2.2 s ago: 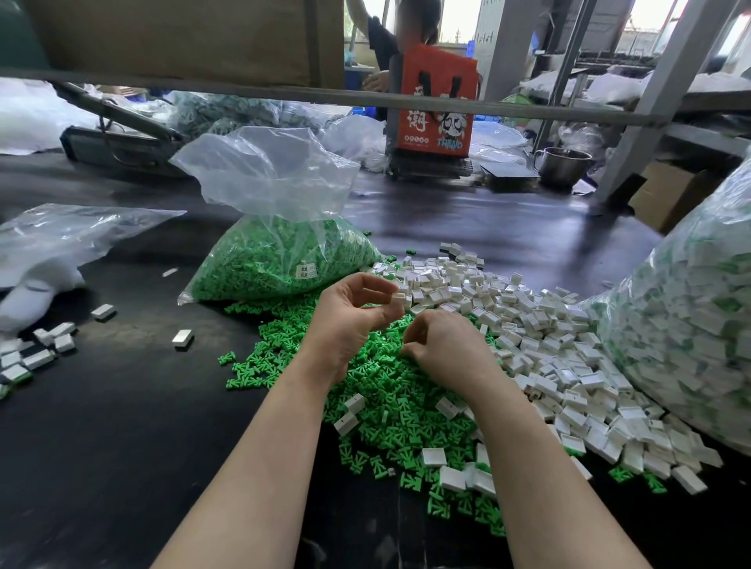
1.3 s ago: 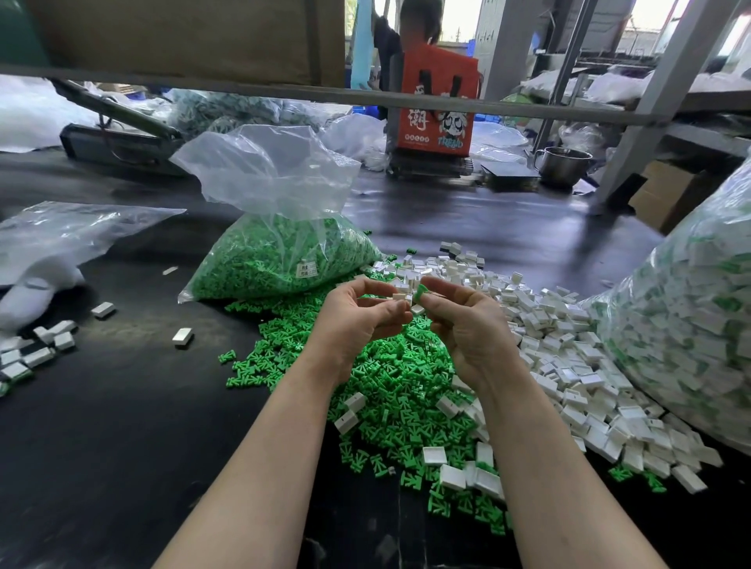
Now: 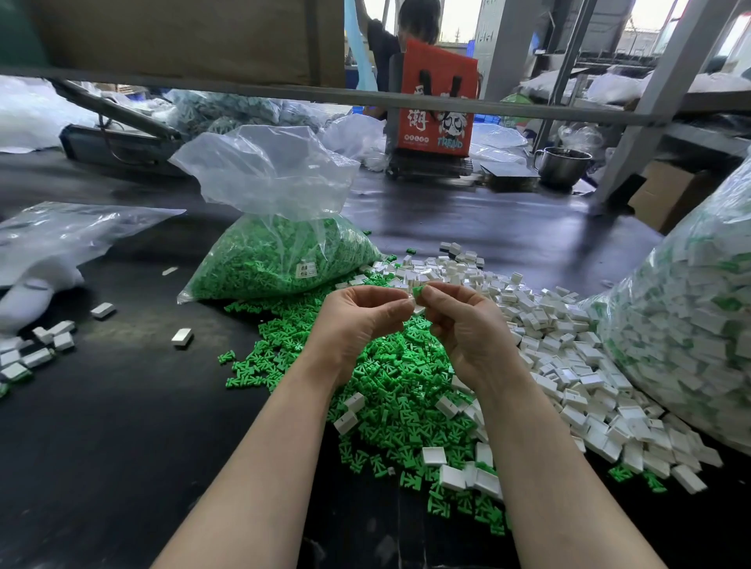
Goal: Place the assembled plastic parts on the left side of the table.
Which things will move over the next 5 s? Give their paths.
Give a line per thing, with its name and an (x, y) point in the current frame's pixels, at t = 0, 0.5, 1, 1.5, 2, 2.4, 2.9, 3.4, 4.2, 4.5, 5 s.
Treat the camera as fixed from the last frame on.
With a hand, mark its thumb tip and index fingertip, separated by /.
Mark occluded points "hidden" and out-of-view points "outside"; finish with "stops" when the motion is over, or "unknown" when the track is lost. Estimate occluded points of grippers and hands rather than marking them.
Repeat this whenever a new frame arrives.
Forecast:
small green plastic clip: (417, 291) (411, 290) (412, 290) (408, 294) (406, 300) hidden hidden hidden (405, 296) (403, 298) (399, 304)
left hand: (414, 309)/(409, 299) (401, 303)/(398, 289) (407, 302)/(401, 292) (407, 305)/(401, 295) (405, 311)/(399, 302) (403, 317)/(399, 307) (400, 320)/(401, 308) (401, 311)/(400, 298) (398, 306)/(396, 297) (397, 307)/(396, 297) (394, 312)/(396, 300)
right hand: (421, 295)/(423, 291) (416, 295)/(419, 288) (418, 291)/(421, 289) (413, 297)/(418, 295) (409, 304)/(410, 308) (405, 313)/(407, 315) (404, 315)/(405, 316) (404, 308)/(405, 309) (407, 298)/(414, 291) (406, 302)/(412, 293) (401, 312)/(403, 310)

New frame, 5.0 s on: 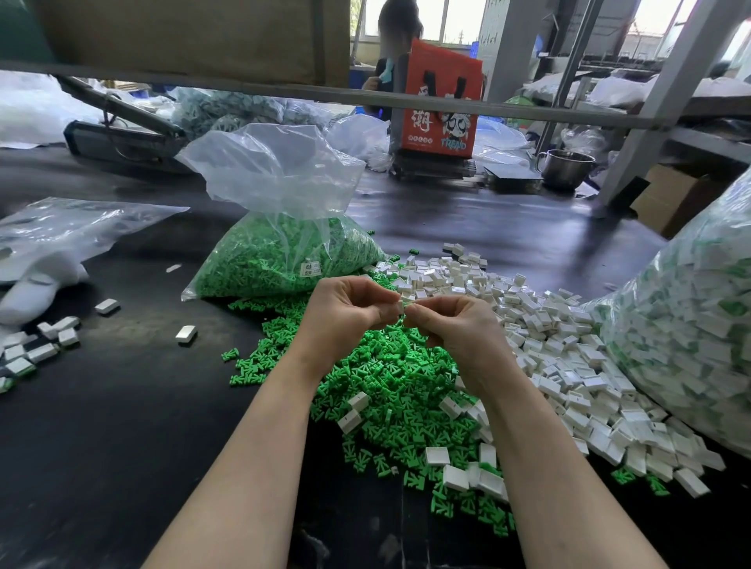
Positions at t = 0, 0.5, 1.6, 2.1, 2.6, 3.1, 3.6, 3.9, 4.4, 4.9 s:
white plastic housing: (401, 303) (401, 310) (405, 302) (403, 297) (418, 292) (417, 289) (415, 289) hidden hidden hidden
small green plastic clip: (404, 304) hidden hidden hidden hidden hidden (420, 289) hidden hidden hidden
left hand: (399, 311)/(401, 300) (397, 320)/(400, 308) (401, 312)/(405, 299) (406, 302)/(407, 294) (418, 297)/(421, 291) (420, 294)/(424, 289) (413, 291)/(418, 289) (406, 291)/(418, 297) (405, 292)/(410, 306) (414, 296)/(418, 310)
right hand: (405, 311)/(407, 309) (401, 320)/(406, 321) (403, 312)/(405, 310) (411, 294)/(409, 302) (430, 272)/(399, 318) (421, 272)/(391, 298) (422, 273)/(400, 309) (410, 275)/(389, 311) (410, 276)/(397, 319) (407, 279)/(394, 316)

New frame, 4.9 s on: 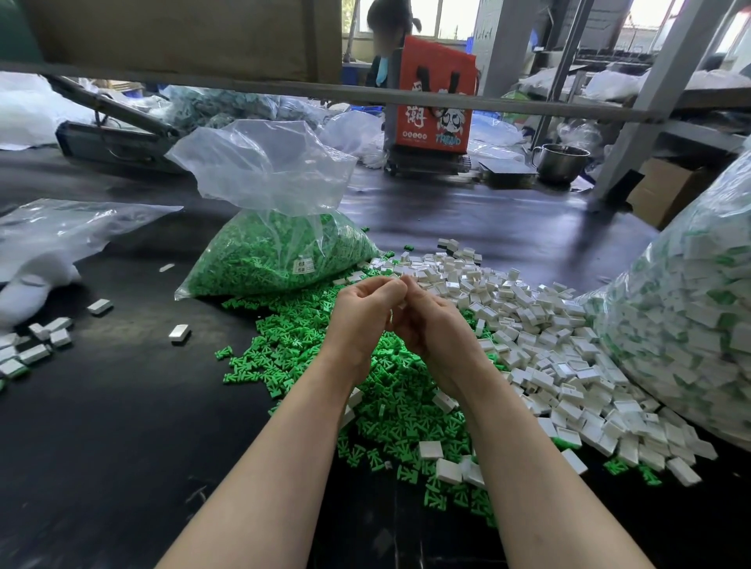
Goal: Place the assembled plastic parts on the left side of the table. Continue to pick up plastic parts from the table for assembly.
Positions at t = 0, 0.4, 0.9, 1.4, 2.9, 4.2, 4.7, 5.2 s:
white plastic housing: hidden hidden hidden hidden hidden (411, 291) (393, 289) (384, 273)
left hand: (406, 291)/(409, 305) (402, 293)/(407, 307) (405, 291)/(410, 306) (401, 294)/(408, 311) (185, 330)/(166, 325) (411, 305)/(408, 292) (405, 297)/(400, 271) (376, 280)/(378, 264)
right hand: (399, 274)/(386, 311) (397, 280)/(391, 314) (397, 282)/(388, 312) (398, 283)/(389, 317) (447, 296)/(446, 312) (412, 292)/(417, 284) (391, 333)/(392, 329) (404, 293)/(406, 287)

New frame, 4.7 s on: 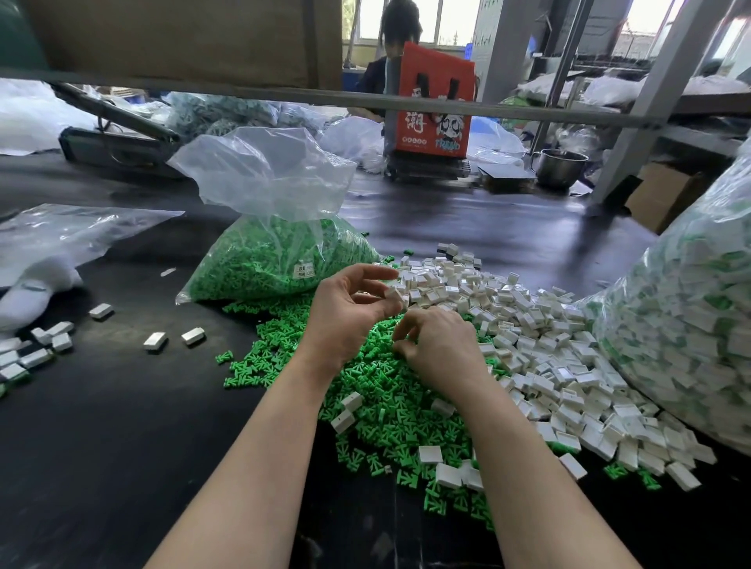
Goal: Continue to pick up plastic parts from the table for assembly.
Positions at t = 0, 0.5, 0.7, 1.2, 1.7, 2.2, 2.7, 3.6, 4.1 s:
white plastic housing: (393, 293) (384, 278) (383, 277) (395, 283) (396, 285) (395, 299) (395, 307) (385, 296) (392, 291)
small green plastic clip: hidden (400, 293) (411, 280) (409, 283) (402, 284) (399, 298) (399, 297) (399, 296) (399, 291)
left hand: (405, 301)/(400, 276) (376, 284)/(378, 269) (376, 287)/(377, 272) (389, 289)/(389, 276) (398, 296)/(398, 284) (396, 304)/(396, 293) (394, 316)/(395, 302) (376, 300)/(376, 287) (390, 301)/(389, 284)
right hand: (391, 337)/(392, 333) (404, 298)/(406, 291) (410, 291)/(414, 284) (410, 289)/(413, 278) (405, 293)/(408, 283) (401, 302)/(402, 305) (397, 315)/(401, 317) (404, 299)/(404, 294) (404, 295)/(402, 295)

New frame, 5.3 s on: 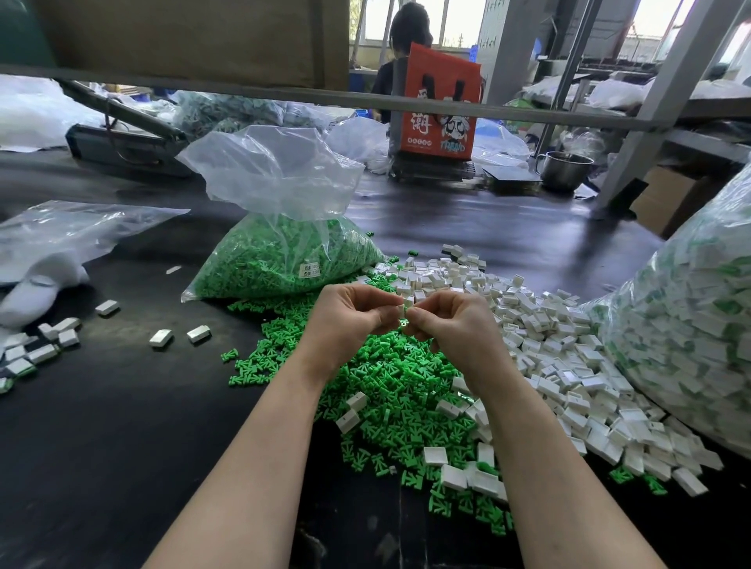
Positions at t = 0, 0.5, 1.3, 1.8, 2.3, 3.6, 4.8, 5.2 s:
white plastic housing: (402, 307) (404, 301) (399, 293) (410, 298) (407, 298) (409, 294) (412, 290) hidden
small green plastic clip: (406, 309) (406, 302) (405, 291) (414, 303) hidden hidden (409, 293) hidden
left hand: (401, 314)/(404, 303) (399, 311)/(404, 299) (401, 300)/(404, 289) (408, 300)/(411, 292) (405, 299)/(410, 296) (403, 298)/(411, 301) (403, 295)/(410, 297) (337, 283)/(335, 283)
right hand: (407, 314)/(409, 319) (401, 312)/(406, 315) (429, 274)/(403, 313) (416, 281)/(392, 311) (410, 281)/(386, 313) (413, 279)/(382, 309) (415, 284)/(386, 309) (420, 287)/(398, 311)

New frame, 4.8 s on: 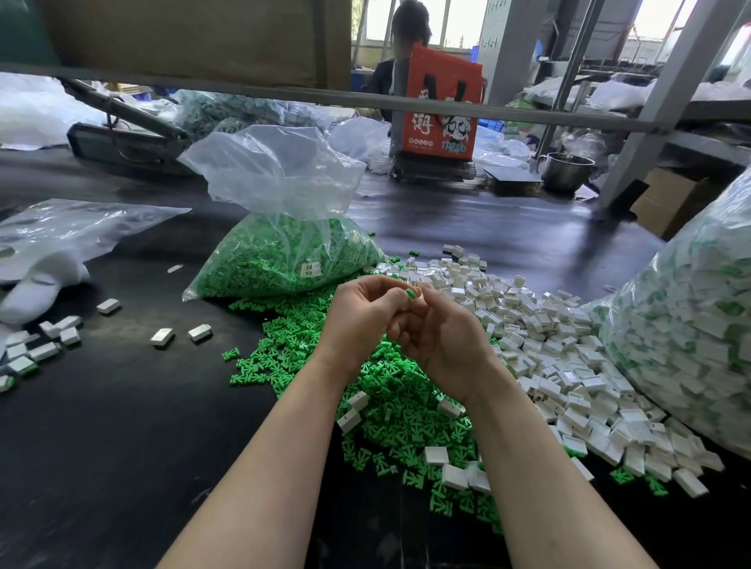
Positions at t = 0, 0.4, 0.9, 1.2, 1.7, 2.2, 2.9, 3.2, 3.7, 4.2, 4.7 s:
white plastic housing: (414, 290) hidden hidden hidden (178, 331) stops
white plastic housing: hidden hidden hidden hidden hidden hidden hidden (428, 326) (405, 293) (404, 280) (401, 282)
left hand: (404, 295)/(412, 297) (338, 282)/(337, 283) (197, 330)/(194, 315) (234, 309)/(233, 295) (395, 323)/(397, 323) (405, 336)/(406, 333) (399, 330)/(402, 316) (389, 340)/(432, 312) (413, 301)/(399, 289) (412, 290)/(404, 279) (411, 296)/(413, 268)
right hand: (417, 284)/(388, 309) (421, 287)/(399, 311) (446, 313)/(443, 316) (459, 315)/(460, 320) (430, 326)/(443, 325) (482, 322)/(491, 329) (419, 303)/(419, 307) (428, 295)/(436, 297) (415, 299)/(422, 286) (421, 290)/(425, 277) (424, 290)/(427, 279)

